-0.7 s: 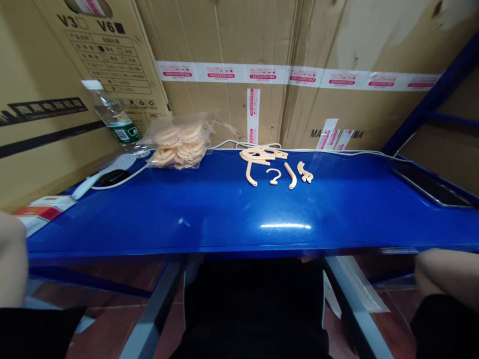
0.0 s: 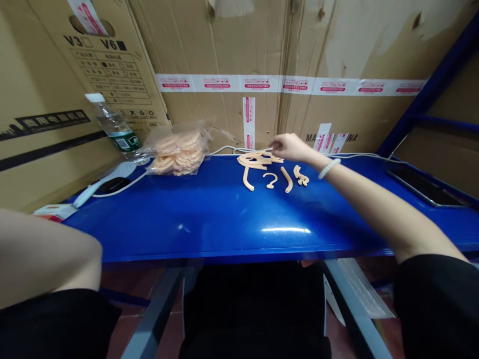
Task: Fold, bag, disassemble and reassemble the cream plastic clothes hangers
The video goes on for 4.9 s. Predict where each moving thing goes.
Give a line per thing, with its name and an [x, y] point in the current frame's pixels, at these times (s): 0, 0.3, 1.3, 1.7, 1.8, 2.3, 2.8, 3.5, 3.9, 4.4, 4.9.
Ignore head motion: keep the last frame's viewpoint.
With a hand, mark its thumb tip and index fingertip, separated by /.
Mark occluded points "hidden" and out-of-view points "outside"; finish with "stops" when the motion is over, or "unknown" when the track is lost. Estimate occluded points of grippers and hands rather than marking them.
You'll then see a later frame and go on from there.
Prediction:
cream folding hanger: [260, 158] [257, 158] [267, 188] [261, 183] [259, 181] [261, 183] [257, 194] [253, 207] [252, 212] [252, 211] [246, 201]
cream hanger end piece: hidden hidden hidden hidden hidden [297, 147] [292, 165] [292, 185] [289, 187] [291, 198] [303, 162]
right hand: [274, 153]/[268, 148] [264, 165]/[265, 163] [275, 170]/[274, 169] [280, 175]/[285, 175] [281, 174]/[286, 175] [285, 165]/[293, 163] [273, 184]/[277, 179] [269, 191]/[269, 192] [270, 195]/[269, 198] [275, 190]/[271, 199] [302, 173]/[299, 161]

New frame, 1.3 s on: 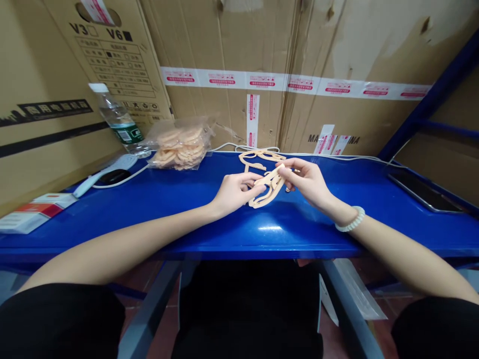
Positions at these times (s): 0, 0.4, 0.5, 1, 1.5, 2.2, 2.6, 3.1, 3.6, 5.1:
cream folding hanger: [267, 186] [262, 181] [260, 180] [262, 181] [258, 192] [253, 206] [251, 210] [252, 209] [246, 199] [253, 192]
cream hanger end piece: hidden hidden hidden [300, 146] [295, 163] [294, 183] [291, 185] [293, 196] [305, 162] [298, 173]
left hand: [267, 188]/[264, 178] [258, 175]/[257, 177] [256, 172]/[256, 175] [253, 171]/[254, 179] [269, 192]/[262, 194] [266, 193]/[269, 192] [265, 192]/[266, 201] [268, 191]/[261, 204] [266, 183]/[265, 192] [255, 163]/[265, 173]
right hand: [278, 168]/[277, 168] [282, 173]/[287, 174] [283, 172]/[288, 174] [288, 164]/[296, 162] [275, 182]/[279, 178] [270, 189]/[270, 190] [271, 193]/[270, 196] [277, 188]/[272, 197] [303, 173]/[301, 161] [260, 212]/[258, 213]

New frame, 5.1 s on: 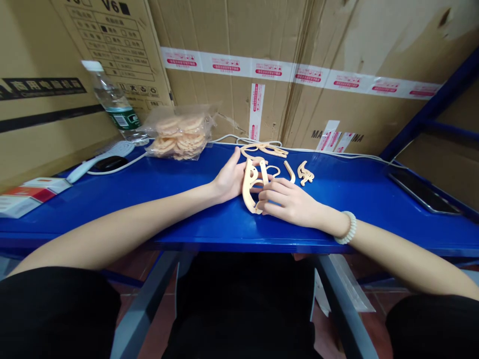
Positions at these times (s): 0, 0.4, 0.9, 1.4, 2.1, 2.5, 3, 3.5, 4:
cream folding hanger: [253, 186] [255, 174] [252, 174] [252, 176] [252, 177] [256, 177] stops
cream hanger arm: [265, 176] [291, 164] [298, 167] [298, 168] [293, 173] [291, 168] stops
left hand: [259, 156]/[268, 167] [263, 169]/[261, 175] [254, 162]/[252, 174] [256, 167]/[255, 179] [256, 167]/[255, 178] [260, 175]/[260, 180] [262, 175]/[264, 176] [262, 176]/[263, 183] [263, 177]/[257, 187]
right hand: [262, 206]/[259, 207] [271, 185]/[269, 186] [275, 182]/[274, 189] [294, 175]/[293, 177] [298, 182]/[293, 186] [289, 174]/[279, 170] [294, 174]/[281, 179] [286, 180]/[277, 186] [282, 182]/[274, 182]

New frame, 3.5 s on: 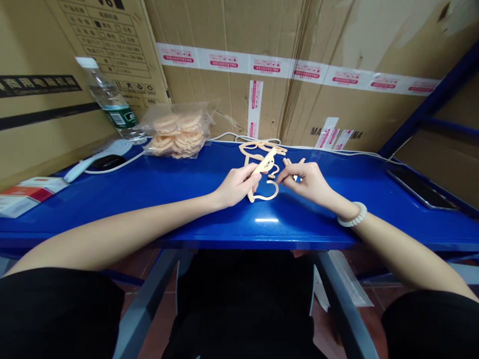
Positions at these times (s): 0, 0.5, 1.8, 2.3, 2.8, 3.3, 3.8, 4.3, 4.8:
cream folding hanger: [257, 176] [258, 175] [255, 176] [253, 183] [252, 184] [252, 182] [238, 182] [239, 180] [243, 178]
cream hanger end piece: hidden hidden [288, 185] [289, 196] [287, 198] [285, 197] [308, 160] [308, 170] [305, 169]
cream hanger hook: [269, 192] [267, 193] [258, 194] [249, 200] [249, 201] [252, 201] [251, 191] [250, 181] [257, 179]
left hand: [261, 174]/[262, 180] [262, 175]/[256, 185] [258, 173]/[264, 166] [261, 179]/[256, 181] [267, 181]/[253, 183] [267, 178]/[256, 180] [252, 158]/[255, 173] [242, 163]/[248, 164] [245, 159]/[248, 162]
right hand: [285, 177]/[276, 183] [281, 180]/[273, 179] [277, 167]/[274, 173] [270, 180]/[268, 190] [268, 181]/[274, 194] [271, 179]/[275, 192] [303, 144]/[298, 153] [310, 171]/[299, 174] [296, 170]/[292, 169]

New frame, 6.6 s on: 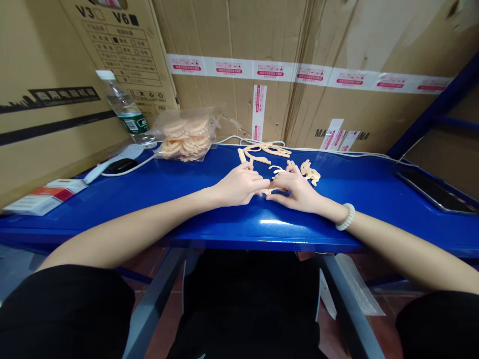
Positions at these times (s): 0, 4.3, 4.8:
cream hanger hook: [273, 183] [278, 175] [278, 175]
left hand: [262, 191]/[261, 196] [258, 199]/[261, 178] [256, 186]/[261, 170]

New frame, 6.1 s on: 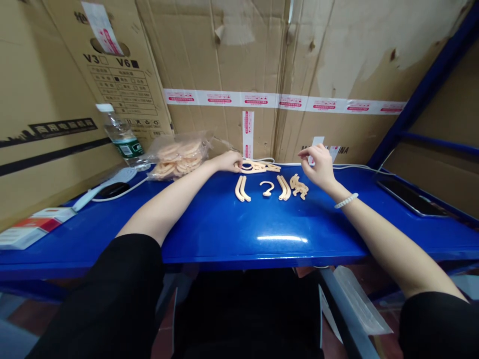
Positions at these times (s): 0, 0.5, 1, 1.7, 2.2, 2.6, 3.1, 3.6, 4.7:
cream folding hanger: [253, 166] [260, 171] [273, 182] [267, 190] [254, 184] [261, 189] [258, 209] [254, 210] [250, 209]
cream hanger end piece: hidden hidden hidden hidden hidden [286, 158] [291, 178] [287, 185] [304, 166]
right hand: [304, 157]/[299, 159] [305, 158]/[301, 156] [275, 181]/[278, 179] [270, 187]/[275, 185] [272, 194]/[276, 192] [279, 179]/[288, 175] [272, 193]/[272, 193] [269, 197]/[268, 198] [298, 174]/[299, 159]

